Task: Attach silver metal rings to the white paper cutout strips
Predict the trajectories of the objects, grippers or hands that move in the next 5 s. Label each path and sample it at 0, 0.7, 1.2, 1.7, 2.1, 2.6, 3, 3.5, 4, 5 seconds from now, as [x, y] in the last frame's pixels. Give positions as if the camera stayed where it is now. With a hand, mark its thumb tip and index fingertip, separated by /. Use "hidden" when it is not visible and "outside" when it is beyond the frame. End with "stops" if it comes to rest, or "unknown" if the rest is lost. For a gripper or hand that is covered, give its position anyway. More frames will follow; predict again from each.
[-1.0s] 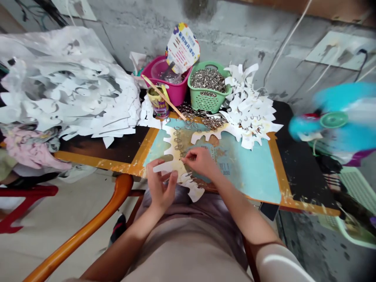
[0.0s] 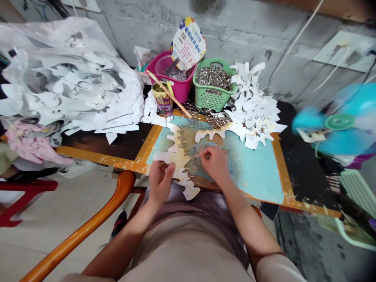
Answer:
white paper cutout strip: hidden [193, 170] [193, 169] [191, 167] [191, 172] [199, 170] [199, 171] [197, 172] [201, 173] [247, 220]
silver metal ring: hidden hidden hidden hidden hidden hidden [225, 152] [200, 157] [205, 159] [247, 177]
right hand: [202, 154]/[203, 159] [202, 176]/[205, 179] [203, 175]/[206, 178] [202, 174]/[205, 178] [200, 174]/[202, 177] [215, 166]/[217, 171] [230, 154]/[229, 153] [202, 156]/[206, 151] [207, 160]/[207, 160] [253, 179]/[253, 180]

